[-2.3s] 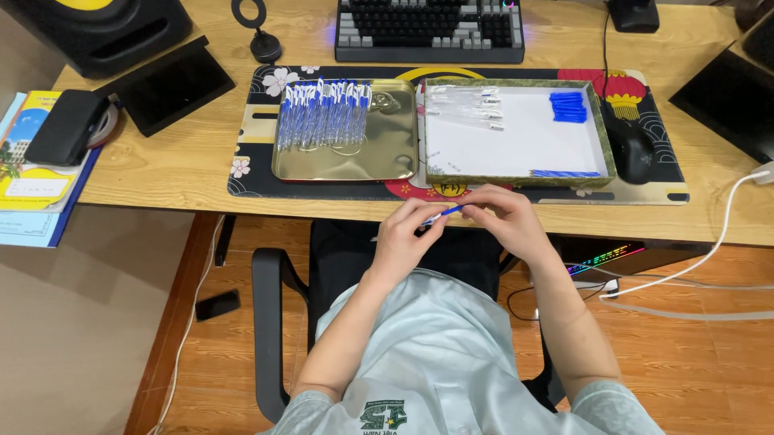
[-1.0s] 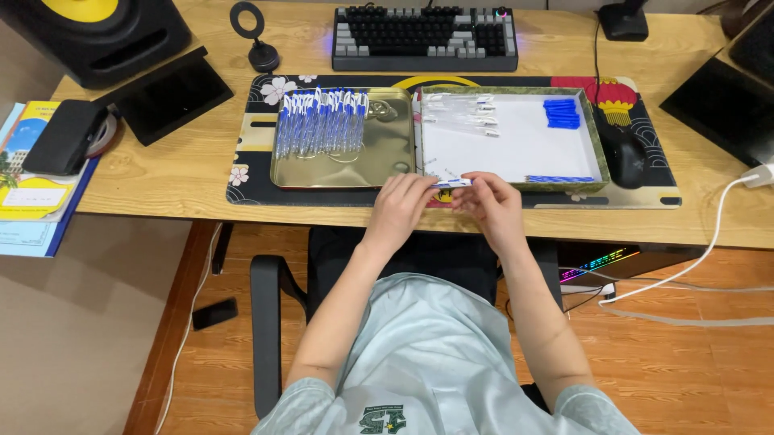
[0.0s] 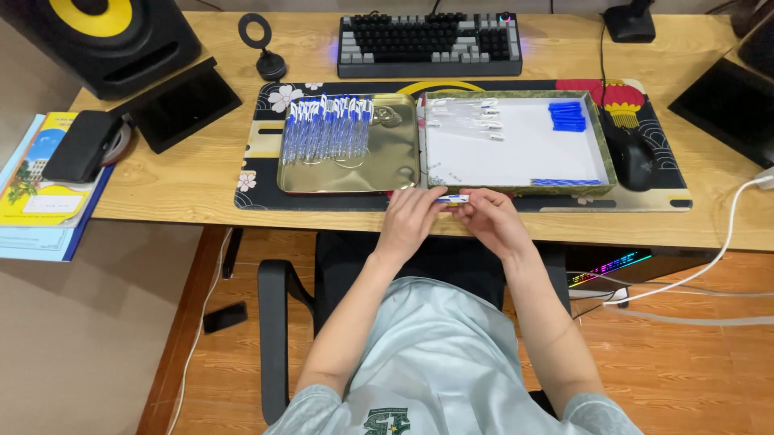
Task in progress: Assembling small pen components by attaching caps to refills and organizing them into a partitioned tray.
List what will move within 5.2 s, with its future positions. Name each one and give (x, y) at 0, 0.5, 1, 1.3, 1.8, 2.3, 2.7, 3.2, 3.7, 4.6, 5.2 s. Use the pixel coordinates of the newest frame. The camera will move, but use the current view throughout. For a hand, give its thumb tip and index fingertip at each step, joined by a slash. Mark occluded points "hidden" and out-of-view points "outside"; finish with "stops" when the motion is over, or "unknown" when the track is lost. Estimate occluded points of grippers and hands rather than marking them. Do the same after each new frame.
clear pen with white clip: (438, 199) (426, 185) (427, 198) (426, 191) (428, 199) (420, 195) (422, 198) (420, 192) (418, 190) (364, 126) (369, 122)
left hand: (444, 203)/(446, 189) (429, 188)/(428, 180) (437, 199)/(439, 187) (435, 193)/(433, 182) (437, 198)/(438, 188) (436, 196)/(433, 182) (428, 191)/(431, 182) (428, 190)/(386, 160) (423, 183)/(424, 172) (364, 114)/(356, 111) (462, 123)/(459, 126)
right hand: (471, 197)/(462, 192) (481, 182)/(460, 181) (467, 191)/(453, 190) (479, 179)/(456, 183) (469, 192)/(455, 190) (478, 182)/(458, 186) (471, 189)/(453, 191) (451, 205)/(444, 196) (453, 202)/(447, 189) (447, 203)/(440, 202) (449, 204)/(444, 203)

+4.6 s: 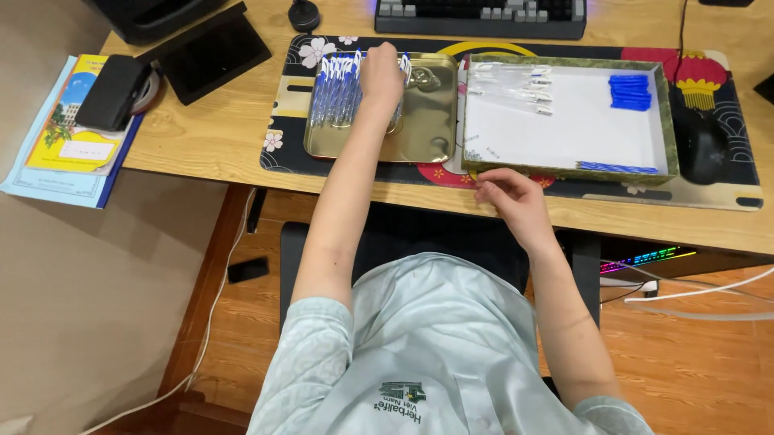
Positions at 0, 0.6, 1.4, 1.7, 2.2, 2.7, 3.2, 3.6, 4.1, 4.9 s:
clear pen with white clip: hidden (521, 103) (536, 77) (444, 67) (439, 134) (463, 151) (456, 156) (460, 155) (464, 160) (449, 156)
small metal spring: hidden hidden hidden hidden (490, 125) (498, 136) (492, 141) (496, 138) (494, 148) hidden
left hand: (400, 76)/(392, 73) (508, 94)/(504, 96) (537, 83)/(537, 87) (444, 82)/(445, 52) (451, 140)/(444, 124) (472, 156)/(475, 139) (469, 161)/(473, 140) (471, 160)/(475, 138) (477, 165)/(481, 144) (459, 157)/(463, 146)
right hand: (484, 184)/(477, 181) (486, 185)/(481, 183) (506, 170)/(496, 173) (483, 133)/(478, 130) (491, 132)/(496, 126) (503, 140)/(499, 132) (498, 145)/(495, 139) (500, 142)/(498, 137) (496, 149)/(494, 141) (627, 167)/(621, 174)

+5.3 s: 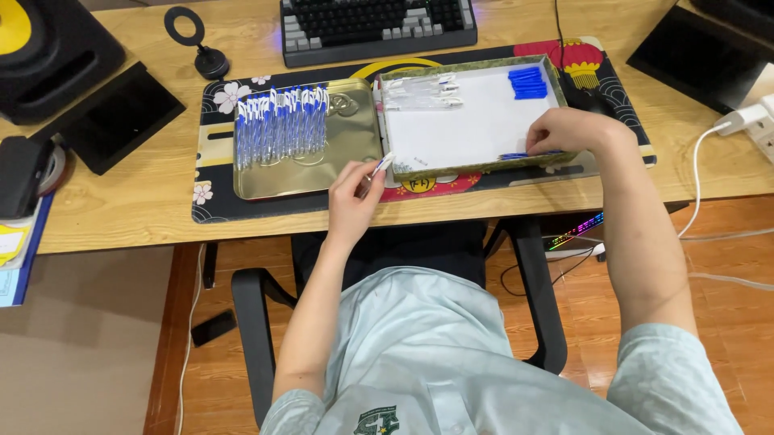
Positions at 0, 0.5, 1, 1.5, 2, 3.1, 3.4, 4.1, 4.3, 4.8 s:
clear pen with white clip: (371, 175) (375, 182) (391, 203) (395, 200) (394, 195) (400, 184) (396, 187) (398, 198) (398, 198) (385, 193)
blue ink refill: (524, 156) (485, 142) (449, 186) (454, 169) (452, 163) (417, 172) hidden hidden hidden hidden
left hand: (382, 173)/(384, 165) (397, 182)/(391, 167) (414, 200)/(411, 195) (413, 200)/(412, 184) (413, 194)/(411, 181) (407, 189)/(417, 167) (409, 188)/(419, 166) (411, 197)/(421, 178) (411, 196)/(421, 177) (401, 192)/(409, 173)
right hand: (531, 156)/(533, 158) (485, 153)/(476, 140) (442, 195)/(432, 185) (463, 162)/(451, 162) (466, 157)/(452, 154) (427, 171)/(414, 154) (503, 104)/(511, 87) (518, 99)/(519, 97) (515, 110)/(517, 101) (482, 111)/(482, 102)

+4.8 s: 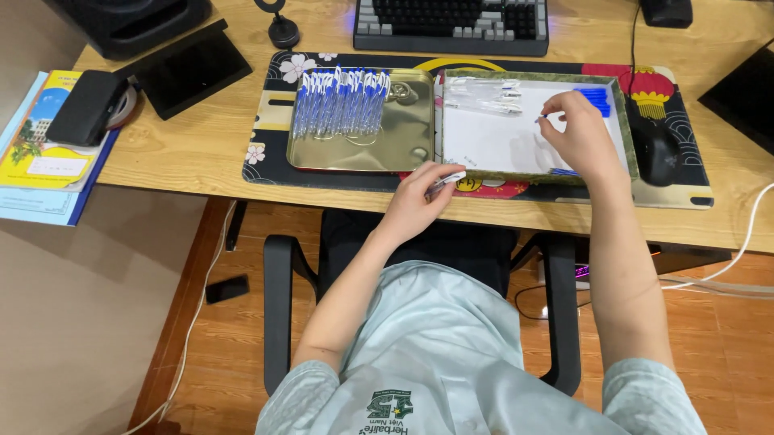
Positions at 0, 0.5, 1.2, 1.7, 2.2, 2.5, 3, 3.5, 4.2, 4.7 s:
clear pen with white clip: (437, 185) (430, 183) (440, 166) (443, 168) (445, 170) (449, 169) (446, 171) (438, 162) (441, 178) (440, 180)
blue pen plunger: (548, 116) (522, 150) (501, 133) (492, 137) (488, 144) (479, 150) (467, 161) (459, 156) hidden hidden
left hand: (452, 188)/(465, 170) (450, 182)/(458, 165) (444, 168)/(456, 145) (445, 172)/(457, 148) (447, 172)/(458, 151) (449, 172)/(460, 152) (446, 174)/(457, 158) (439, 166)/(449, 155) (441, 179)/(450, 172) (441, 178)/(453, 172)
right hand: (544, 123)/(547, 114) (503, 154)/(505, 144) (507, 131)/(501, 117) (502, 130)/(495, 118) (490, 140)/(501, 133) (479, 148)/(486, 142) (474, 158)/(477, 154) (475, 176)/(476, 147) (471, 178)/(456, 173) (470, 180)/(458, 175)

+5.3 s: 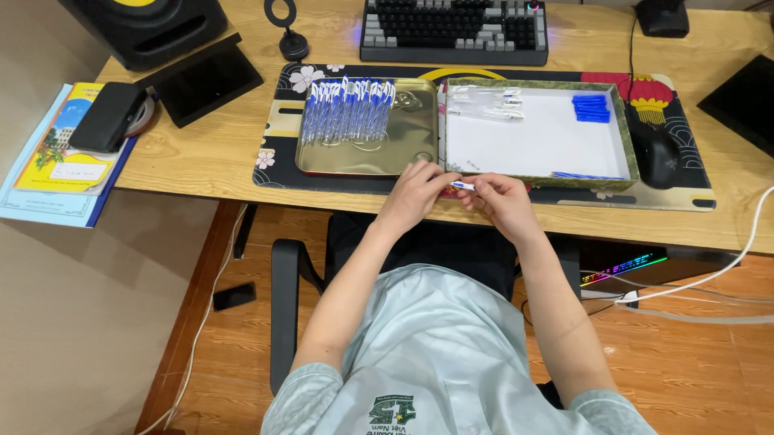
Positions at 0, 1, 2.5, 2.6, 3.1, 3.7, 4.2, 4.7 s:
clear pen with white clip: (447, 184) (448, 179) (393, 106) (393, 106) (393, 106) hidden hidden hidden
clear pen with white clip: hidden hidden (489, 114) (490, 113) (502, 72) (426, 120) (422, 127) (431, 133)
small metal spring: hidden hidden hidden hidden hidden hidden (468, 161) (475, 125)
left hand: (446, 183)/(455, 179) (447, 182)/(459, 169) (471, 114)/(474, 111) (473, 112)/(477, 111) (488, 86)/(481, 85) (418, 152)/(420, 134) (417, 152)/(417, 134) (427, 155)/(425, 141)
right hand: (477, 181)/(463, 178) (486, 172)/(464, 173) (473, 179)/(461, 180) (474, 180)/(461, 180) (478, 173)/(467, 174) (461, 171)/(458, 163) (471, 147)/(465, 151) (490, 120)/(488, 114)

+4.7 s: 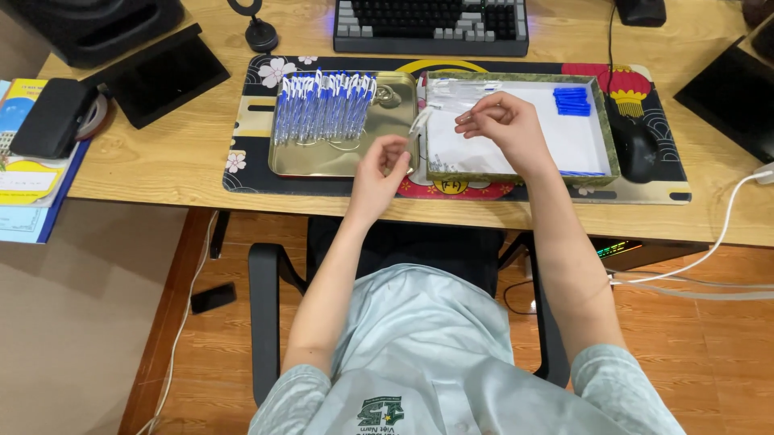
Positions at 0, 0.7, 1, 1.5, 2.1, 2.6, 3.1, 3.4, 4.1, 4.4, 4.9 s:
clear pen with white clip: (411, 132) (424, 152) (424, 150) (425, 151) stops
small metal spring: (457, 123) (455, 140) (456, 138) (458, 136) (462, 141) (456, 143) hidden hidden hidden hidden hidden
left hand: (407, 155)/(405, 140) (413, 163)/(429, 149) (416, 161)/(429, 146) (417, 161)/(428, 146) (419, 163)/(432, 147) stops
right hand: (472, 117)/(470, 111) (465, 137)/(461, 130) (465, 139)/(463, 130) (466, 143)/(458, 133) (468, 146)/(459, 137) (462, 146)/(456, 139) (463, 153)/(459, 136) (472, 162)/(466, 138) (568, 167)/(562, 179) stops

